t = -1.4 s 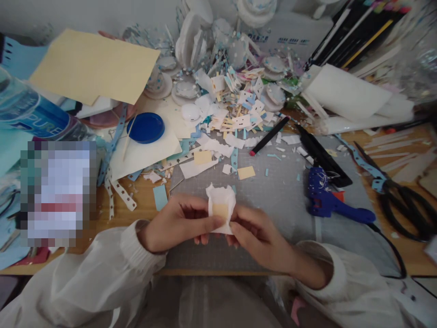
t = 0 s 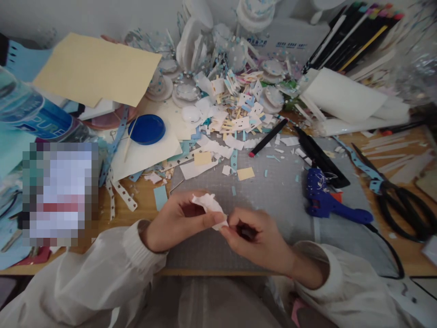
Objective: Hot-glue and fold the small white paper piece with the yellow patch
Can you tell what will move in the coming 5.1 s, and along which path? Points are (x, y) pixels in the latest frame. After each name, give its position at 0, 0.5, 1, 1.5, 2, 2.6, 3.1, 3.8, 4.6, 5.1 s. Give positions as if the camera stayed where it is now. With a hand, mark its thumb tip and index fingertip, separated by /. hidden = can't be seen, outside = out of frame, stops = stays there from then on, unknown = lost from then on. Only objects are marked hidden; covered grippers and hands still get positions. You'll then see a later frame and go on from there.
small white paper piece with yellow patch: (212, 210) (214, 212) (215, 216) (214, 214) (217, 242) (214, 235) (213, 231) stops
blue hot glue gun: (328, 203) (328, 203) (328, 203) (328, 203) (328, 203) (328, 202) (400, 205) (288, 250) (272, 248) (272, 238)
left hand: (226, 217)/(223, 223) (227, 212)/(220, 208) (228, 216)/(221, 216) (223, 213)/(225, 210) (214, 260)/(215, 242) (202, 236)/(212, 219) (203, 235)/(210, 221) (204, 234)/(210, 225) stops
right hand: (220, 231)/(235, 240) (220, 235)/(236, 242) (221, 238)/(237, 244) (221, 232)/(230, 241) (235, 276)/(238, 288) (338, 221)/(339, 202) (396, 232)/(381, 218) (280, 247)/(279, 242) (280, 242)/(275, 242) (276, 234)/(273, 233)

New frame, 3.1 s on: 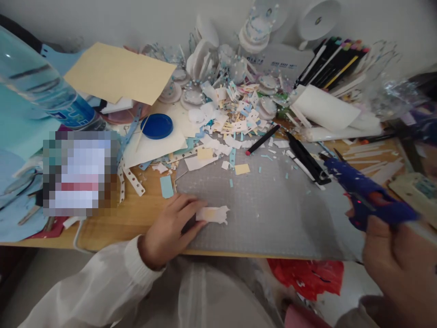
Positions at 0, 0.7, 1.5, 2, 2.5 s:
blue hot glue gun: (365, 193) (275, 231) (262, 229) (262, 221) (305, 212)
right hand: (363, 216)/(353, 205) (270, 230)/(269, 225) (270, 225)/(265, 224) (266, 218)/(264, 217) (287, 214)/(297, 206)

